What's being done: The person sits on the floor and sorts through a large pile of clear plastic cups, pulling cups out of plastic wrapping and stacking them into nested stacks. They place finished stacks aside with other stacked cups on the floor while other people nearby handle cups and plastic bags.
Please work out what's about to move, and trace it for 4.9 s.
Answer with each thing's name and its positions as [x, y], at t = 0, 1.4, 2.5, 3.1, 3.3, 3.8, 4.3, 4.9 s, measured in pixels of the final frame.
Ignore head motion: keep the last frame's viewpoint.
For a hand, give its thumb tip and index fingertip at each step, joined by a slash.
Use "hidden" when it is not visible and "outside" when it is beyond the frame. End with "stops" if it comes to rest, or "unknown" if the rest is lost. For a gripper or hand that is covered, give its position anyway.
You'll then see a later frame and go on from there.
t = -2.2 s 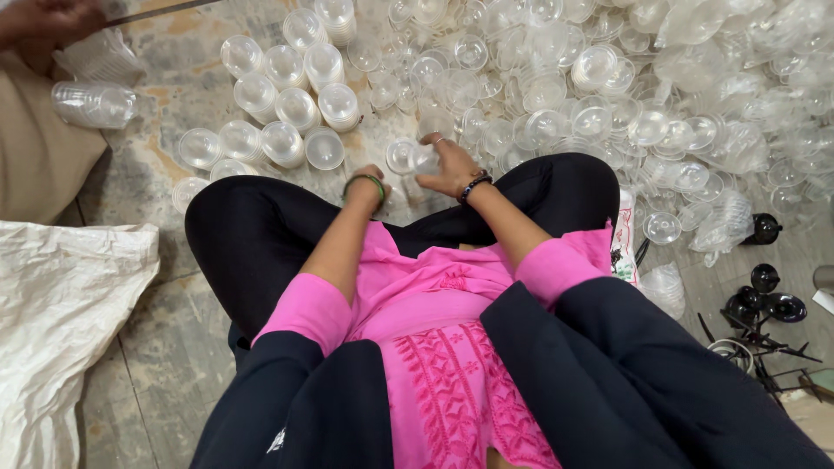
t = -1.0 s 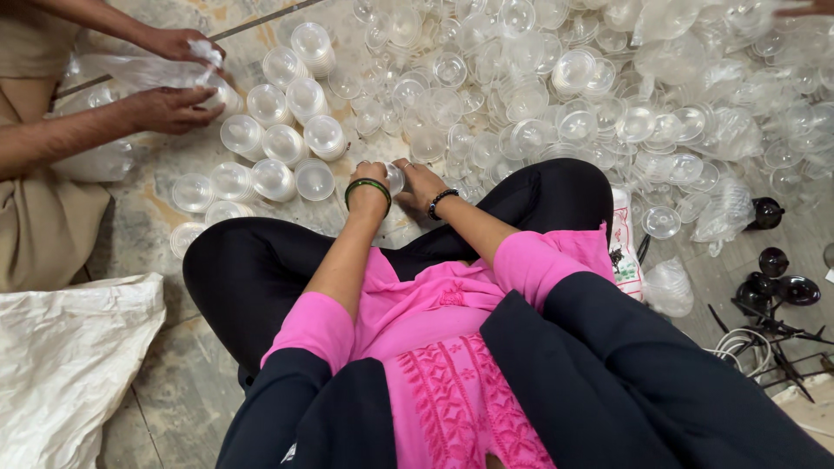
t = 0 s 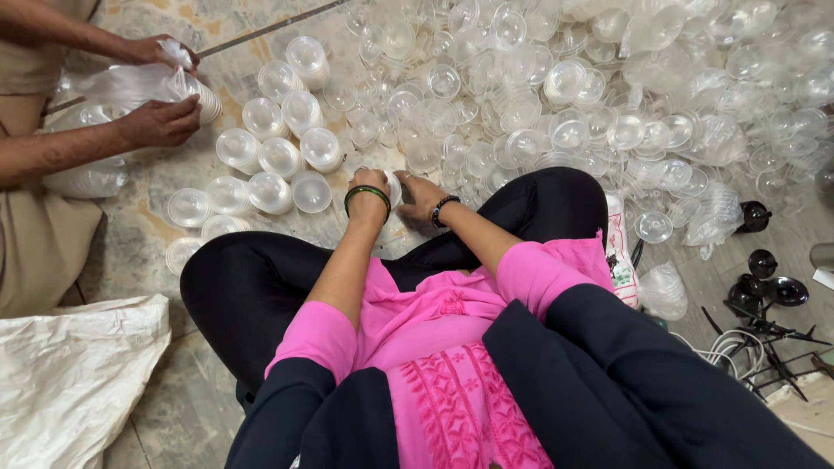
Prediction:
stack of clear plastic cups: [391, 189] [404, 215] [408, 215] [391, 215] [388, 212] [387, 203] stops
short stack of clear plastic cups: [311, 193] [311, 193] [311, 193] [311, 193] [311, 193] [311, 193] [316, 189] [342, 186]
left hand: [385, 177]/[384, 176] [416, 210]/[403, 196] [433, 229]/[408, 190] [371, 209]/[340, 179] [367, 201]/[339, 184] [376, 199]/[381, 203] [333, 160]/[291, 215] [336, 166]/[329, 180]
right hand: [391, 210]/[385, 166] [447, 176]/[447, 154] [423, 207]/[413, 202] [412, 201]/[420, 165] [388, 230]/[374, 198] [382, 222]/[374, 188] [387, 217]/[376, 185] [383, 229]/[379, 192]

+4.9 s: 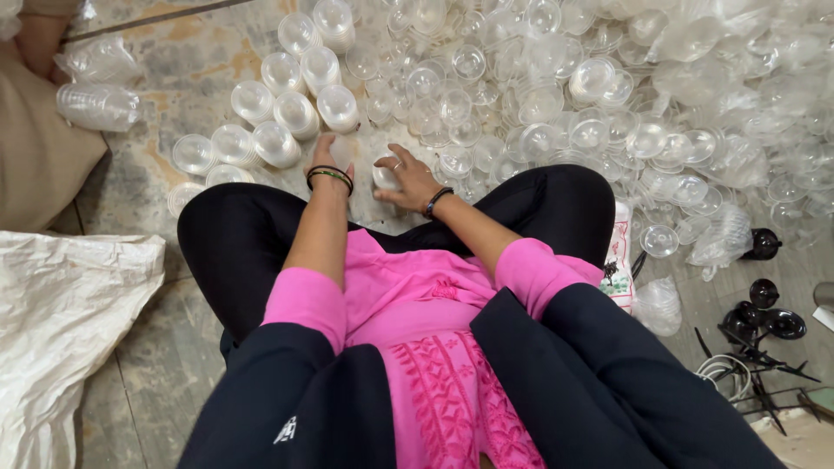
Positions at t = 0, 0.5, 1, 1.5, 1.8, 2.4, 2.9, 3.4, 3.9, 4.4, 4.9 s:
stack of clear plastic cups: [387, 175] [389, 175] [391, 174] [391, 174] [391, 174] [391, 174] [391, 174] [409, 155] [400, 163] stops
short stack of clear plastic cups: [339, 151] [161, 151] [162, 108] [168, 114] [167, 127] [195, 147] [315, 172] [357, 189] [372, 216] stops
left hand: [330, 125]/[323, 139] [126, 161]/[158, 127] [122, 107]/[148, 91] [125, 105]/[155, 96] [131, 122]/[156, 113] [156, 149]/[183, 132] [281, 148]/[315, 144] [370, 166]/[358, 157] [399, 206]/[375, 167] stops
right hand: [369, 195]/[370, 157] [354, 180]/[364, 133] [242, 173]/[221, 155] [290, 197]/[285, 191] [263, 189]/[258, 188] [295, 204]/[316, 224] [406, 186]/[411, 151] [389, 167]/[407, 118] [406, 131]/[397, 140] [395, 154]/[401, 145] [388, 161]/[407, 145]

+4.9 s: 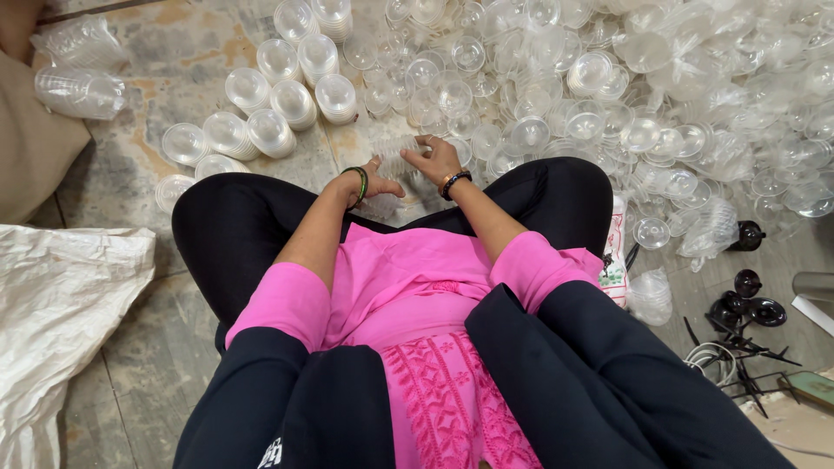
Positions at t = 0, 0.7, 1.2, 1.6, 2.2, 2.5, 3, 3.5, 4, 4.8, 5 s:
stack of clear plastic cups: [397, 159] [397, 146] [377, 144] [361, 142] [302, 141] stops
short stack of clear plastic cups: [379, 206] hidden hidden [305, 126] [381, 144] [383, 151] [374, 154] [361, 136] [382, 154] [373, 143] [378, 144]
clear plastic cup: hidden hidden hidden hidden hidden hidden hidden [386, 87] [401, 148] stops
left hand: [403, 195]/[376, 157] [406, 197]/[381, 157] [380, 171]/[354, 150] [276, 101]/[299, 97] [371, 123]/[381, 126] [374, 128]/[383, 131] [379, 130]/[373, 134] [364, 104]/[355, 112] [380, 131]/[376, 130] [386, 131]/[380, 119] [391, 136]/[386, 122]
right hand: [396, 148]/[414, 133] [387, 154]/[410, 120] [383, 175]/[370, 144] [334, 145]/[358, 120] [400, 152]/[401, 140] [399, 164]/[404, 148] [389, 128]/[391, 119] [372, 78]/[382, 71] [409, 145]/[402, 133] [414, 140]/[408, 137] [417, 136]/[411, 130]

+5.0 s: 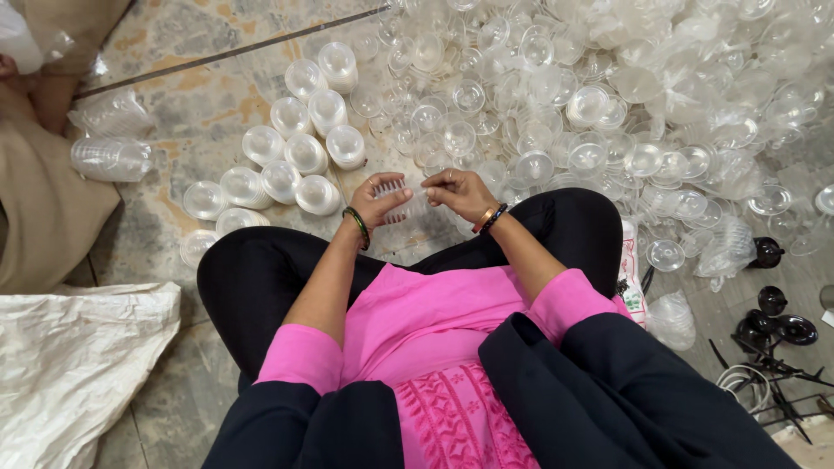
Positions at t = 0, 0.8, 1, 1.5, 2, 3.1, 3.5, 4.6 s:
stack of clear plastic cups: [317, 195] [317, 195] [317, 195] [317, 195] [317, 195] [300, 206] [189, 192] [205, 187]
short stack of clear plastic cups: [394, 199] [388, 196] [389, 193] [386, 201] [413, 215] [320, 179] [211, 163] [236, 162]
stack of clear plastic cups: [291, 117] [291, 117] [291, 117] [291, 117] [291, 117] [291, 117] [232, 52] [248, 62]
stack of clear plastic cups: [345, 146] [345, 146] [345, 146] [345, 146] [345, 146] [331, 132] [238, 93] [256, 95]
stack of clear plastic cups: [263, 145] [263, 145] [263, 145] [263, 145] [263, 145] [263, 145] [166, 103] [174, 109]
stack of clear plastic cups: [306, 154] [306, 154] [306, 154] [306, 154] [306, 154] [306, 154] [205, 118] [219, 122]
stack of clear plastic cups: [281, 181] [281, 181] [281, 181] [281, 181] [281, 181] [281, 181] [176, 146] [194, 149]
stack of clear plastic cups: [244, 188] [244, 188] [244, 188] [244, 188] [244, 188] [244, 188] [135, 138] [157, 142]
stack of clear plastic cups: [205, 201] [205, 201] [205, 201] [205, 201] [205, 201] [205, 201] [147, 191] [162, 198]
stack of clear plastic cups: [240, 221] [240, 221] [240, 221] [240, 221] [240, 221] [240, 221] [188, 219] [208, 244]
stack of clear plastic cups: [198, 248] [198, 248] [198, 248] [198, 248] [198, 248] [198, 248] [153, 247] [193, 277]
few nested clear plastic cups: hidden hidden hidden hidden hidden [480, 131] [463, 119] [428, 222]
clear plastic cup: hidden hidden [449, 151] [416, 192] hidden hidden hidden hidden
left hand: [406, 192]/[400, 177] [391, 177]/[384, 168] [392, 177]/[387, 168] [393, 183]/[389, 173] [413, 189]/[413, 210] [366, 211]/[363, 179] [275, 147]/[248, 112] [410, 174]/[438, 200]
right hand: [431, 189]/[425, 182] [428, 155]/[426, 129] [453, 152]/[452, 139] [418, 198]/[425, 182] [422, 206]/[417, 197] [475, 163]/[476, 144] [465, 138]/[467, 125] [429, 226]/[419, 207]

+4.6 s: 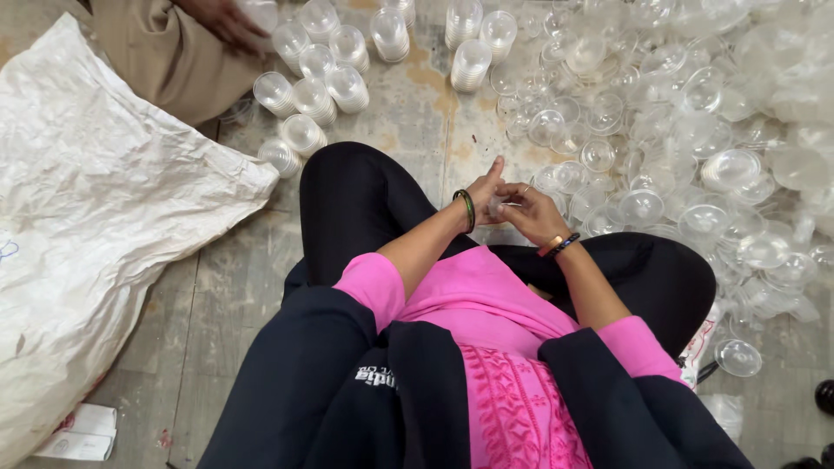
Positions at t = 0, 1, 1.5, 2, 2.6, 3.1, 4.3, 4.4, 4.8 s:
stack of clear plastic cups: [302, 135] [302, 135] [302, 135] [302, 135] [308, 123] [347, 123] stops
stack of clear plastic cups: [278, 158] [278, 158] [278, 158] [278, 158] [286, 144] [313, 127] stops
few nested clear plastic cups: [496, 205] [524, 187] [518, 192] [504, 209] [500, 213] [497, 211] [489, 221] stops
clear plastic cup: hidden [238, 108] [238, 108] [238, 108] [238, 108] [235, 99] [257, 147] [326, 147] [453, 222]
left hand: [501, 152]/[515, 188] [521, 159]/[522, 169] [526, 170]/[529, 170] [526, 181]/[488, 137] [303, 154]/[267, 120] [270, 97]/[217, 103] [257, 130]/[227, 114] [313, 140]/[286, 112] [439, 214]/[429, 196]
right hand: [496, 206]/[495, 187] [539, 170]/[529, 160] [534, 179]/[528, 176] [510, 193]/[514, 190] [490, 195]/[501, 187] [489, 190]/[500, 185] [474, 178]/[483, 157] [445, 176]/[449, 147] [446, 228]/[442, 203]

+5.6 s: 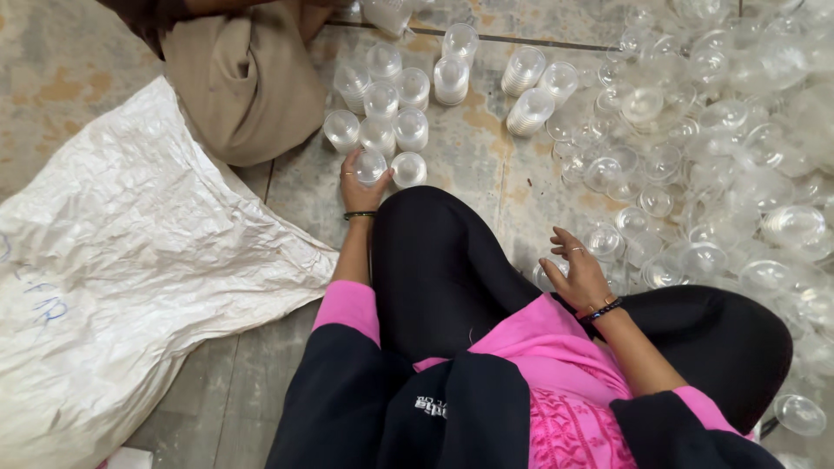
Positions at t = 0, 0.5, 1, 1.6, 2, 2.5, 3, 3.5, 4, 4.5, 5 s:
stack of clear plastic cups: [370, 167] [346, 156] [340, 172] stops
few nested clear plastic cups: [550, 274] [550, 274] [550, 274] [550, 274] [551, 277] [569, 293] [573, 265] [555, 272] [537, 253] [573, 260] [571, 242]
clear plastic cup: hidden hidden hidden [340, 212] [551, 260] [578, 274] [605, 288] [580, 289] [560, 268] [596, 278] [578, 256]
left hand: [397, 159]/[357, 135] [370, 154]/[314, 132] [400, 237]/[397, 210] [299, 205]/[342, 190] [552, 225]/[570, 230] [588, 235]/[581, 248] [622, 248]/[636, 257] [595, 248]/[601, 259] [573, 225]/[575, 239] [599, 243]/[618, 257] [583, 229]/[587, 230]
right hand: [542, 262]/[556, 228] [540, 262]/[546, 232] [533, 265]/[536, 237] [539, 271]/[539, 250] [550, 300]/[556, 264] [584, 323]/[592, 290] [618, 264]/[608, 268] [590, 280]/[593, 255] [581, 287]/[602, 268] [609, 261]/[616, 249] [600, 268]/[617, 247]

